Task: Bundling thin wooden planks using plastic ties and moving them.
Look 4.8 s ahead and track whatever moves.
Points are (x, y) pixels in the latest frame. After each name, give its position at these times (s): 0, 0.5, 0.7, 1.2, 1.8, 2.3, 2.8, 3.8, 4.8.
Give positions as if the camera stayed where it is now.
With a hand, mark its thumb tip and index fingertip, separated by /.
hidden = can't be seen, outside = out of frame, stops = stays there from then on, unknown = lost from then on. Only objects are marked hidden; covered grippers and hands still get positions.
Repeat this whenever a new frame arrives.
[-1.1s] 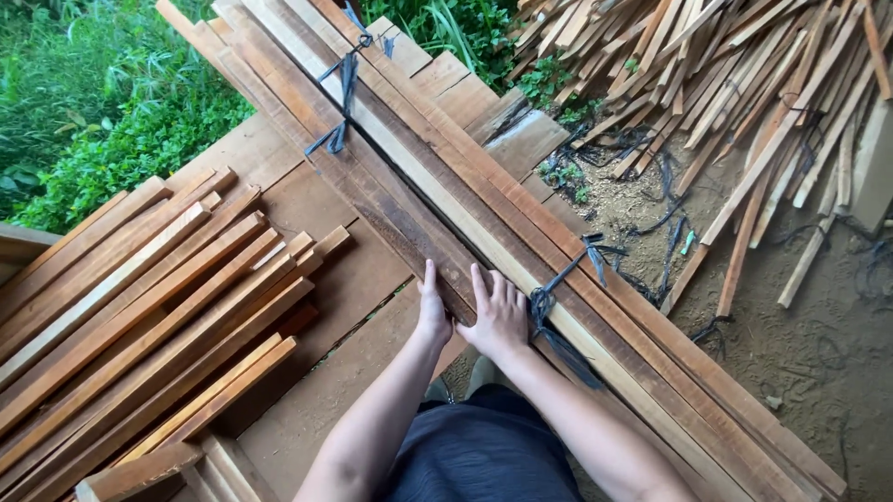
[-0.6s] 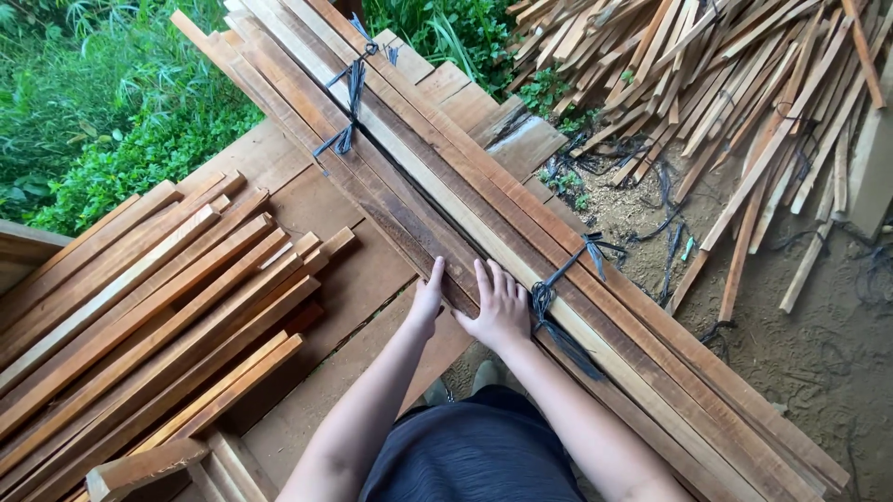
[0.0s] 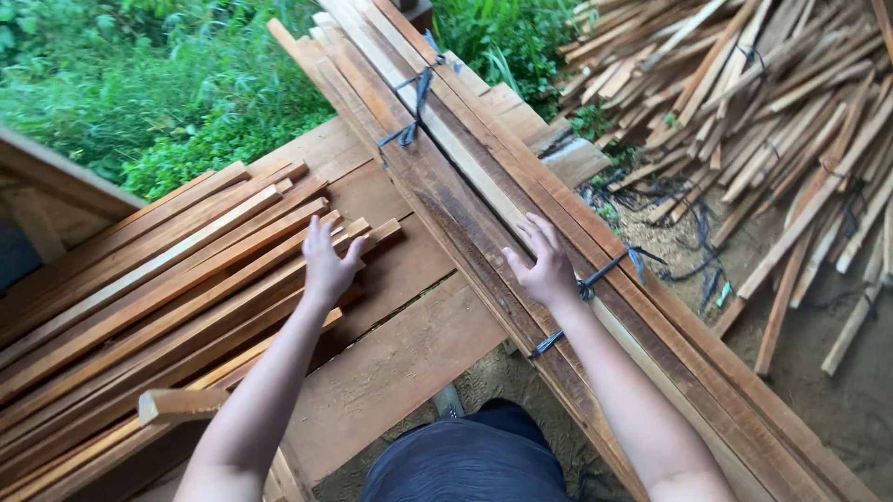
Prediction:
yellow-orange wooden plank: (195, 382) (195, 382) (195, 382) (195, 382) (195, 382) (195, 382) (195, 382) (153, 426) (49, 362)
pale yellow wooden plank: (205, 395) (205, 395) (205, 395) (205, 395) (205, 395) (205, 395) (205, 395) (163, 436) (72, 372)
left hand: (363, 240)/(334, 222) (259, 330)/(220, 315) (210, 382)/(168, 372) outside outside outside outside outside/(22, 470) (32, 455)/(14, 424)
right hand: (507, 253)/(518, 227) (432, 288)/(436, 256) (397, 306)/(395, 274) (173, 419)/(159, 385) (3, 496)/outside outside outside (167, 420)/(149, 392) (109, 402)/(101, 362)

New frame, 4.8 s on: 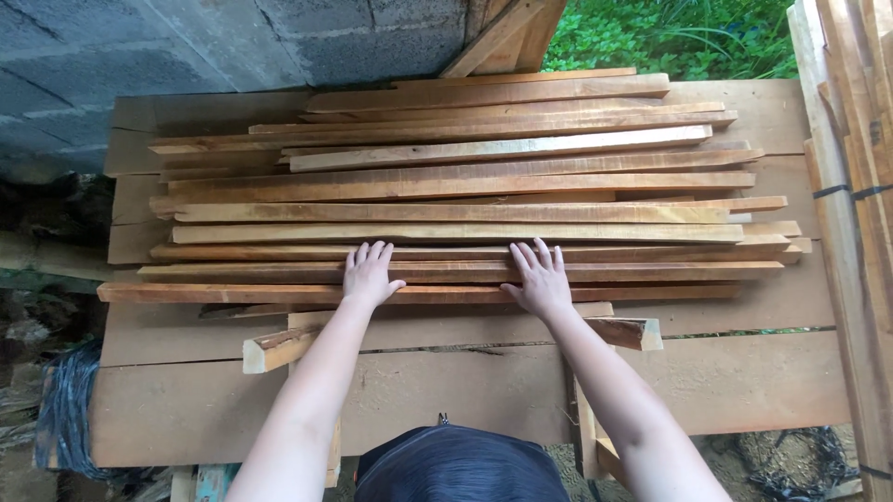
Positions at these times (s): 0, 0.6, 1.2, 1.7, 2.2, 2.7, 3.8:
long brown wooden plank: (462, 271) (471, 266) (469, 277) (467, 352) (461, 350) (470, 412) (465, 417)
left hand: (401, 286)/(389, 246) (401, 287)/(393, 250) (383, 308)/(386, 277) (401, 380)/(402, 355) (401, 378)/(393, 352) (404, 444)/(393, 420) (408, 441)/(395, 420)
right hand: (506, 288)/(513, 245) (513, 281)/(507, 251) (540, 306)/(543, 276) (515, 385)/(518, 359) (502, 376)/(508, 352) (510, 440)/(512, 416) (505, 446)/(512, 424)

